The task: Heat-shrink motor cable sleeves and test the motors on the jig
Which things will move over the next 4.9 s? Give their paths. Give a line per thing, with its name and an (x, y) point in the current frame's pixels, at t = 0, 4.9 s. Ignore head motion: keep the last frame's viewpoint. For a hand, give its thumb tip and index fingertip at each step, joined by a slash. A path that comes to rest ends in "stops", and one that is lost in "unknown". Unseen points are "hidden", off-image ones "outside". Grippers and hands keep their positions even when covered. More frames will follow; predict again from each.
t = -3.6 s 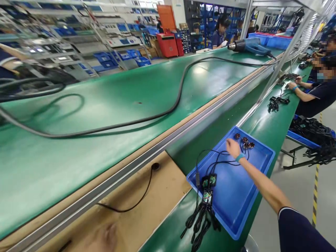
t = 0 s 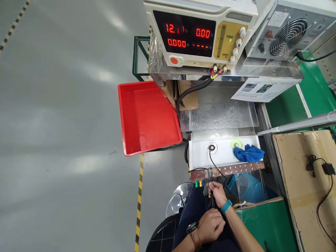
motor with black cable and control box: (219, 178) (317, 175)
right hand: (209, 182)/(207, 187) outside

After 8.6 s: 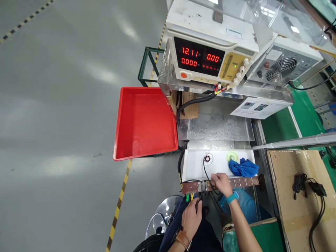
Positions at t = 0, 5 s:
motor with black cable and control box: (209, 184) outside
right hand: (211, 174)/(210, 181) outside

